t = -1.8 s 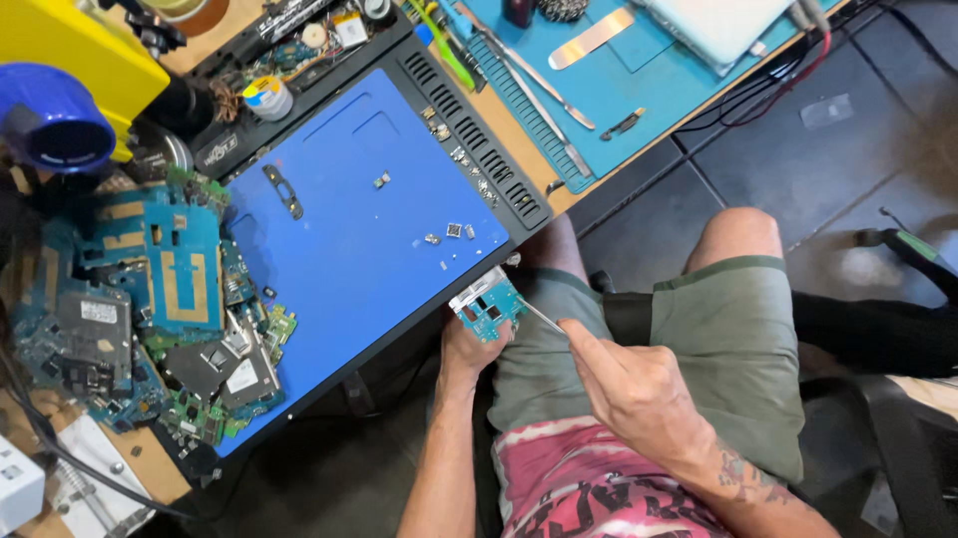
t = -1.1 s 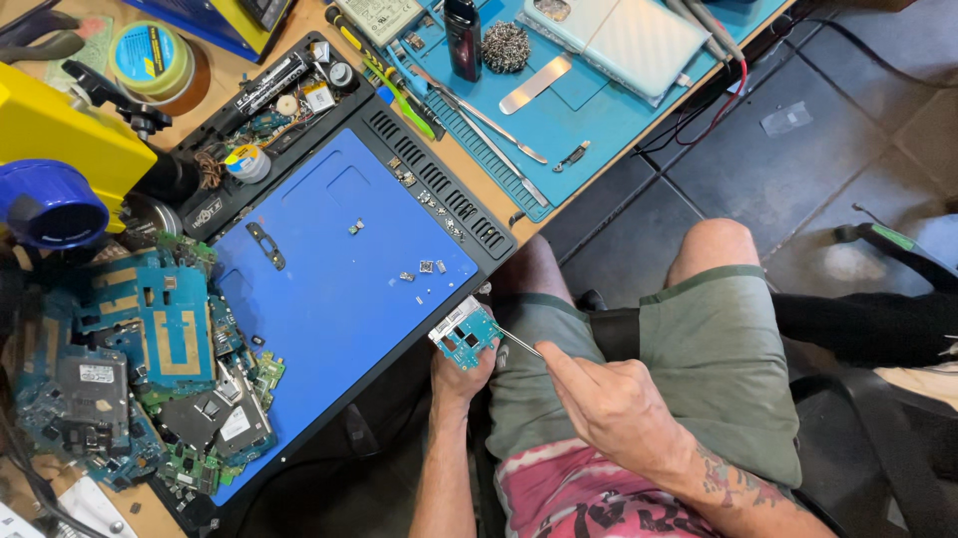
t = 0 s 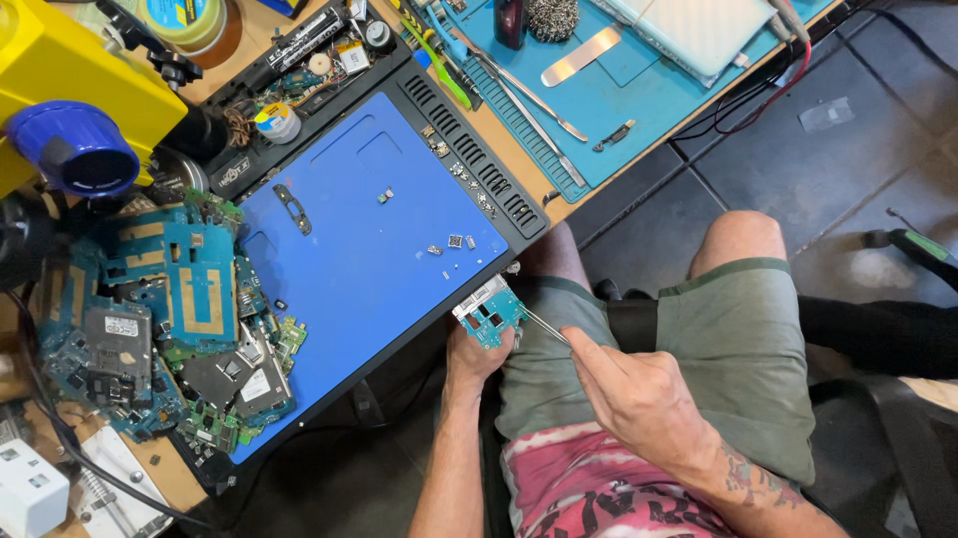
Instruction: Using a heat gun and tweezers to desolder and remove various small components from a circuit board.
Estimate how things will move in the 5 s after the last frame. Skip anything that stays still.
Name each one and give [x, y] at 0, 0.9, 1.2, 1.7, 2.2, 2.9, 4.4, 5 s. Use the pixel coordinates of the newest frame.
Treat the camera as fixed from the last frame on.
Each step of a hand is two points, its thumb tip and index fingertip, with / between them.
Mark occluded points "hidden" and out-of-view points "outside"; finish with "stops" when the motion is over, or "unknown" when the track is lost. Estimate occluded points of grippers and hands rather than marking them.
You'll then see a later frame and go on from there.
pointed metal tweezers: [558, 335] [557, 332] [556, 332] [558, 327] [558, 329] [559, 326] [612, 351] [599, 367]
left hand: [506, 335]/[504, 332] [509, 334]/[505, 334] [510, 335]/[504, 333] [517, 328]/[509, 320] [519, 330]/[509, 313] stops
right hand: [582, 368]/[571, 338] [582, 364]/[570, 337] [580, 363]/[568, 337] [578, 360]/[565, 335] [577, 358]/[564, 335] [580, 354]/[566, 330] [615, 366]/[611, 360] [595, 383]/[604, 380]

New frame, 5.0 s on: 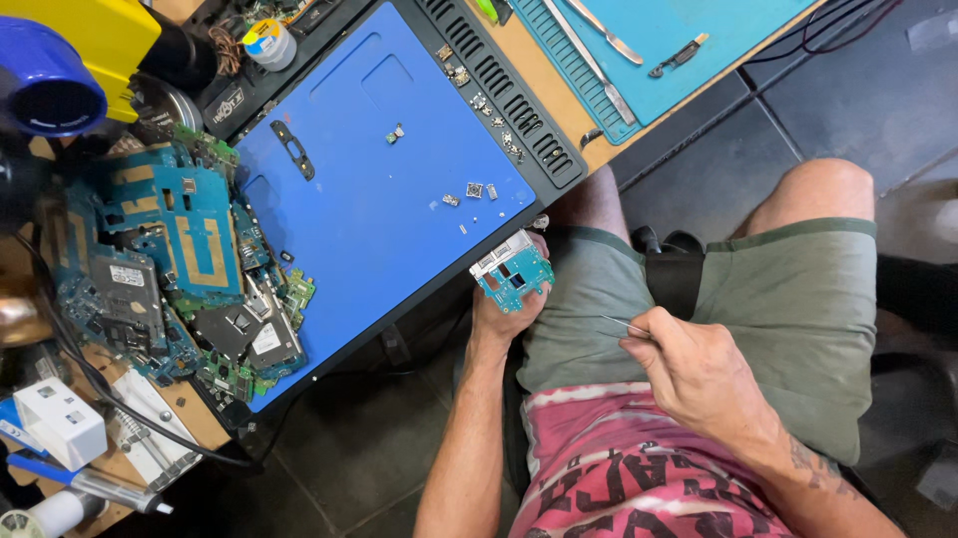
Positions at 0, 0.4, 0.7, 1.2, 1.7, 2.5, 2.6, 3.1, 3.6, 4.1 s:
small teal circuit board with white label: [512, 273] [514, 274] [513, 272] [514, 275] [519, 271] [521, 260] [525, 259] [526, 267] [522, 270] [518, 263]
pointed metal tweezers: [638, 330] [626, 332] [628, 331] [620, 330] [629, 325] [598, 73] [602, 68] [624, 60] stops
left hand: [543, 279]/[549, 268] [540, 289]/[549, 272] [539, 287]/[548, 269] [537, 297]/[546, 270] [537, 295]/[542, 276] [547, 285]/[544, 288] [544, 285]/[539, 290] [546, 287]/[540, 289] [550, 289]/[553, 263] [547, 281]/[548, 251]
right hand: [633, 352]/[643, 349] [617, 355]/[632, 350] [619, 356]/[632, 350] [619, 353]/[625, 344] [624, 344]/[624, 328] [624, 65]/[612, 65] [615, 62]/[604, 63] [693, 63]/[667, 48] [874, 177]/[886, 142] outside

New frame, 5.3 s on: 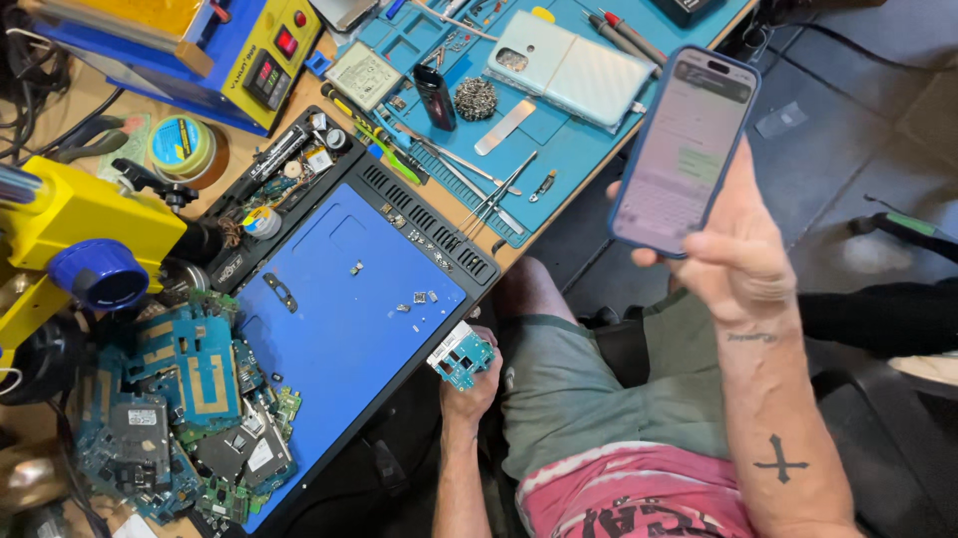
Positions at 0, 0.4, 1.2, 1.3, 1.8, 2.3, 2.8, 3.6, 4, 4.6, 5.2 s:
smartphone in blue case: [683, 152] [657, 195] [654, 202] [652, 205] [649, 206] [647, 209] [643, 208] [658, 215] [646, 208] [650, 207] [654, 207]
right hand: [692, 250]/[700, 129] [630, 283]/[658, 184] [639, 294]/[660, 198] [642, 283]/[659, 203] [652, 284]/[657, 189] [647, 280]/[652, 192] [646, 295]/[638, 195] [609, 295]/[665, 217] [627, 297]/[667, 190] [617, 299]/[668, 194] [618, 301]/[668, 196]

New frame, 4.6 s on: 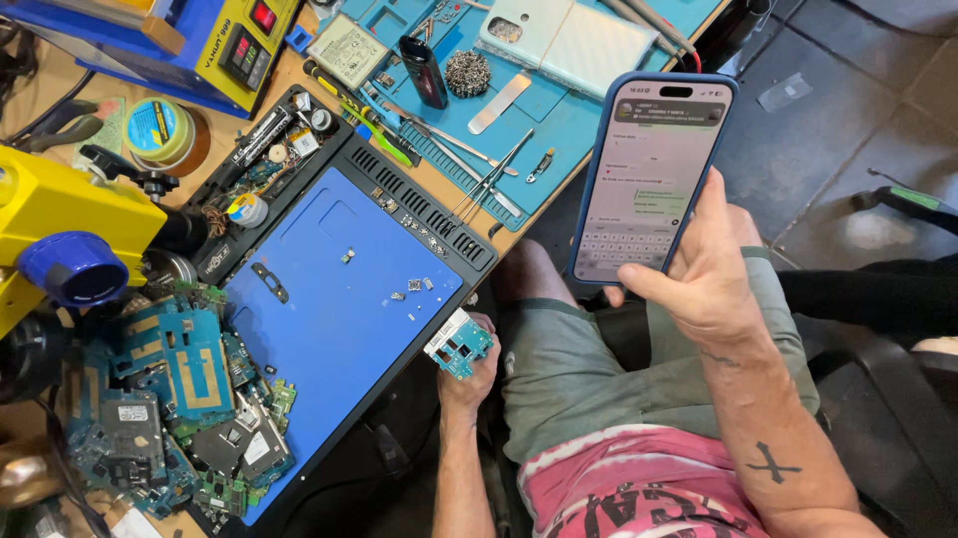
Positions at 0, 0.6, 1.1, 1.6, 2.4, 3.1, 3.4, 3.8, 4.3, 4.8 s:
smartphone in blue case: [651, 181] [656, 181] [659, 186] [652, 188] [645, 193] [652, 203] [642, 198] [654, 204] stops
right hand: [616, 279]/[671, 167] [618, 282]/[670, 169] [612, 281]/[674, 188] [616, 288]/[675, 181] [634, 275]/[669, 169] [603, 289]/[670, 193] [618, 278]/[664, 183] [605, 281]/[670, 192] [608, 291]/[675, 186] [619, 279]/[680, 189]

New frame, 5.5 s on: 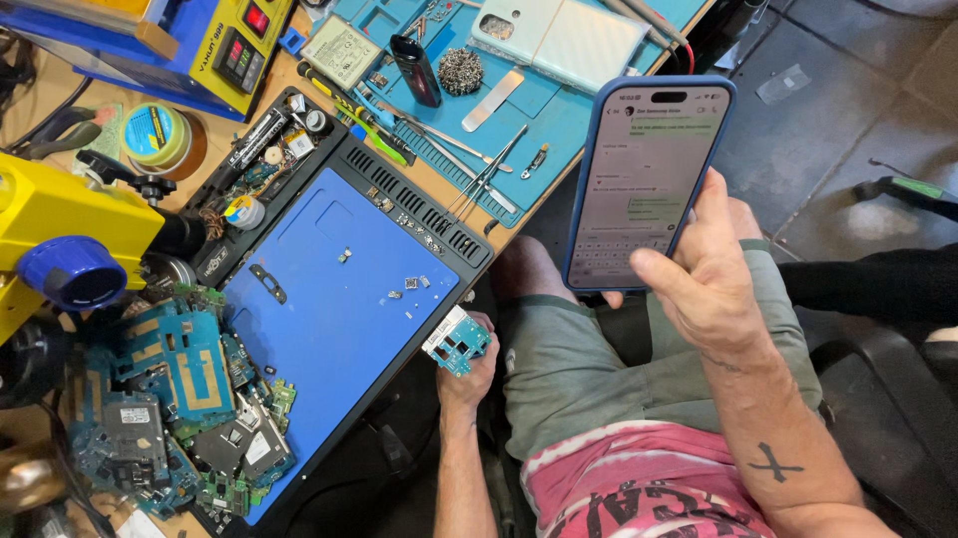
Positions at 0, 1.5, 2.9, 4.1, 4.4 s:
smartphone in blue case: [648, 185] [657, 187] [680, 173] [664, 178] [669, 181]
right hand: [634, 269]/[661, 160] [632, 279]/[682, 170] [631, 284]/[710, 163] [634, 290]/[690, 153] [636, 286]/[697, 161]

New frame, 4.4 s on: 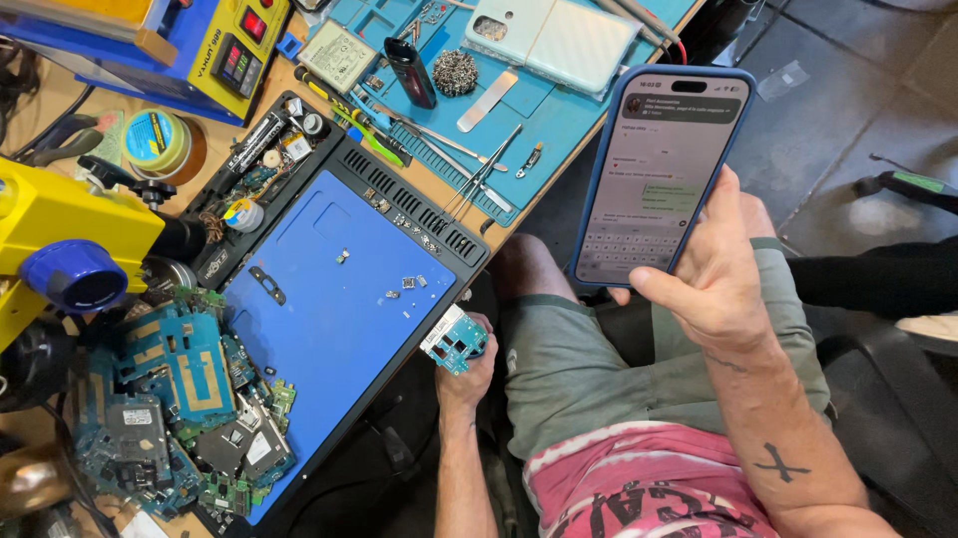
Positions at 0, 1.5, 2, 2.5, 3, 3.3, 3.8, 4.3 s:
smartphone in blue case: [660, 178] [684, 189] [659, 188] [670, 189] [662, 186] [668, 190] [680, 195] [659, 186]
right hand: [630, 282]/[687, 158] [629, 271]/[708, 179] [632, 283]/[695, 174] [625, 282]/[695, 177] [624, 288]/[684, 165] [622, 287]/[692, 169] [618, 283]/[708, 182] [620, 285]/[675, 181]

